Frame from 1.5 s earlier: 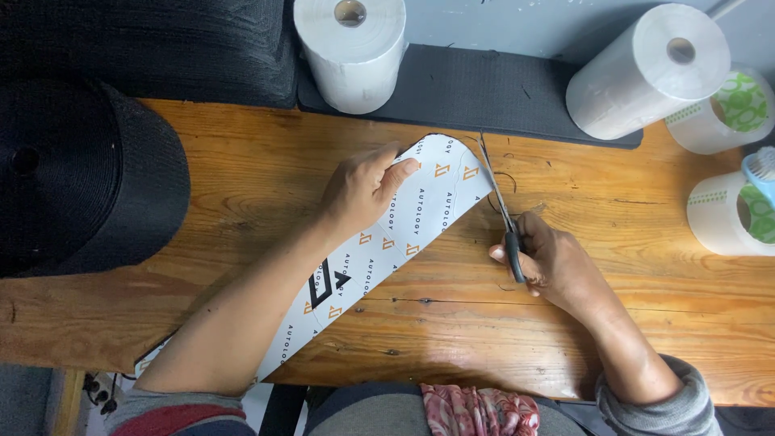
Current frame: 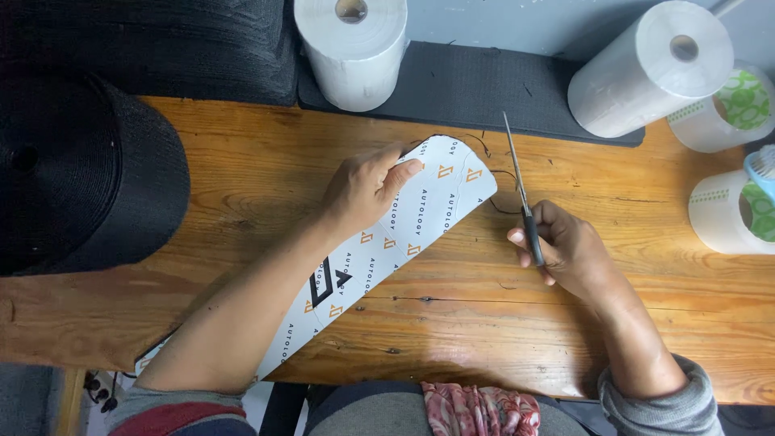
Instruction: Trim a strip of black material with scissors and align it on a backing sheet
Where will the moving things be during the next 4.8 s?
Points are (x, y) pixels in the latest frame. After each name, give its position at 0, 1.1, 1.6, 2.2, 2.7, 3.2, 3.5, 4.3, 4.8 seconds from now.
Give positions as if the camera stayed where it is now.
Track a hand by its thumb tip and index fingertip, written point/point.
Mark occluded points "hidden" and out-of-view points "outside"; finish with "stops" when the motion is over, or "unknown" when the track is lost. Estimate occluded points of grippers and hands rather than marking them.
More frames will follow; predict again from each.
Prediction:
black-handled scissors: (526, 208) (514, 218) (529, 202) (606, 177) (602, 186) (610, 191) stops
white printed backing sheet: (357, 260) (361, 258) (357, 260) (351, 264) (365, 273) (445, 269) (470, 251) (430, 177) (466, 227)
black material strip: hidden hidden hidden hidden hidden (546, 156) (543, 168) (535, 201) (542, 200)
left hand: (414, 163)/(404, 171) (423, 163)/(406, 172) (428, 163)/(401, 174) (419, 162)/(391, 172) (437, 175)/(415, 178) (555, 198)/(535, 164) (540, 176)/(502, 167) (339, 148)/(319, 100) (334, 233)/(371, 261)
right hand: (506, 235)/(523, 239) (508, 234)/(505, 248) (511, 223)/(518, 222) (624, 212)/(649, 181) (637, 195)/(657, 199) (578, 203)/(574, 206) (626, 193)/(587, 184) (531, 274)/(538, 260) (591, 237)/(583, 210)

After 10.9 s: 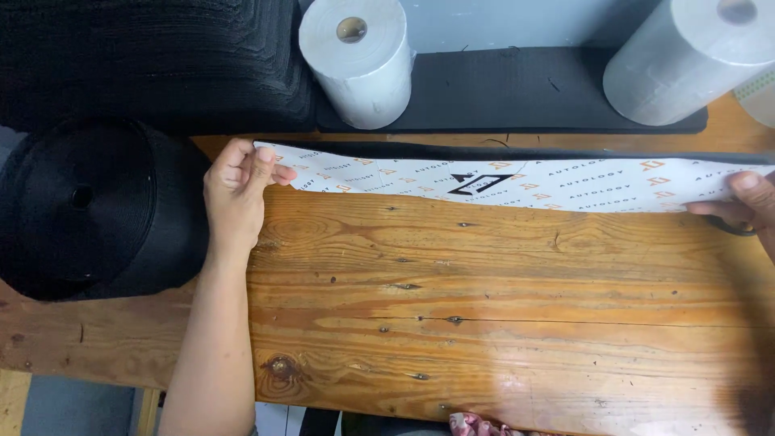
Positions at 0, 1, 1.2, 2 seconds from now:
left hand: (267, 148)/(271, 162) (266, 154)/(271, 167) (266, 153)/(272, 169) (244, 146)/(250, 157)
right hand: (732, 174)/(719, 138) (731, 166)/(720, 145) (731, 166)/(721, 139) (722, 186)/(722, 191)

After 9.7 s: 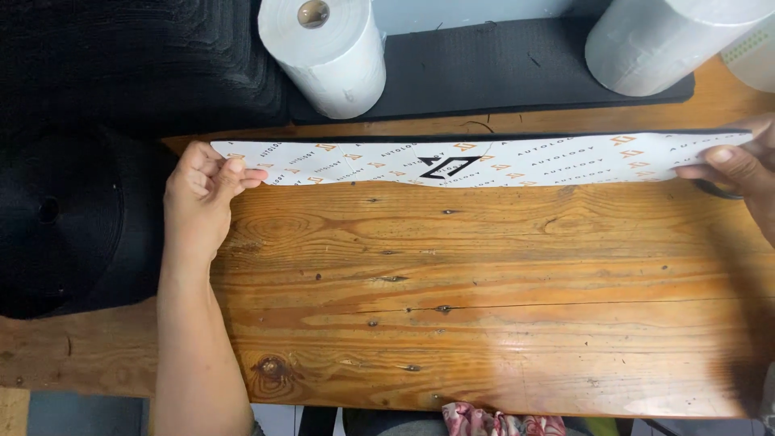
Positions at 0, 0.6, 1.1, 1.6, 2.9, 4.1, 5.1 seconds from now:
black material strip: (463, 137) (462, 128) (468, 129) hidden (489, 149) (738, 144) (741, 154)
left hand: (237, 157)/(230, 170) (234, 155)/(227, 164) (238, 159)/(232, 172) (247, 172)/(245, 177) (247, 185)/(243, 179) (255, 182)/(252, 168) (265, 189)/(257, 178)
right hand: (707, 148)/(694, 147) (711, 146)/(714, 156) (711, 148)/(713, 158) (702, 151)/(713, 173) (733, 155)/(744, 145) (702, 152)/(724, 180) (706, 149)/(729, 144)

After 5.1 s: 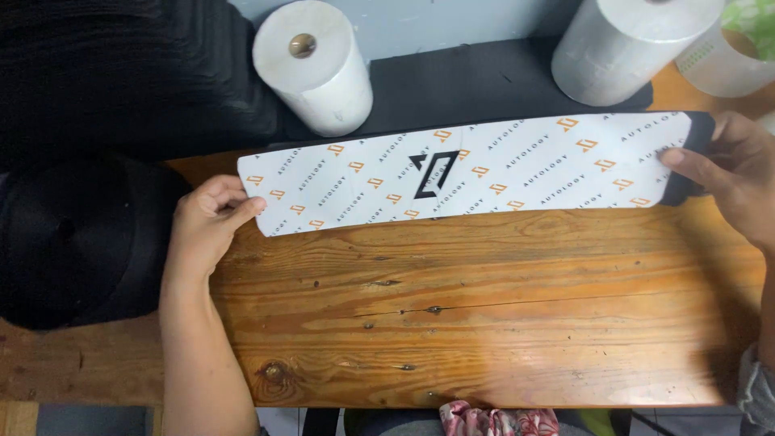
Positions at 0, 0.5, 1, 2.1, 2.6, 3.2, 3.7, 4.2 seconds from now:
black-handled scissors: (690, 184) (690, 184) (690, 184) (690, 184) (690, 184) (661, 178) (705, 200) hidden
white printed backing sheet: (448, 173) (458, 251) (308, 167) (436, 162) stops
black material strip: (690, 157) (523, 118) (507, 175) (428, 300) (448, 304) (415, 311) (406, 312) (413, 305)
left hand: (262, 203)/(254, 193) (274, 248)/(283, 234) (262, 208)/(274, 200) (418, 157)/(407, 177) (460, 218)/(435, 248) (428, 226)/(387, 254) (424, 223)/(382, 254) (425, 215)/(400, 254)
right hand: (667, 153)/(688, 148) (759, 116)/(742, 74) (733, 127)/(727, 105) (480, 183)/(489, 118) (495, 186)/(495, 150) (669, 195)/(693, 170) (724, 224)/(747, 206) unknown

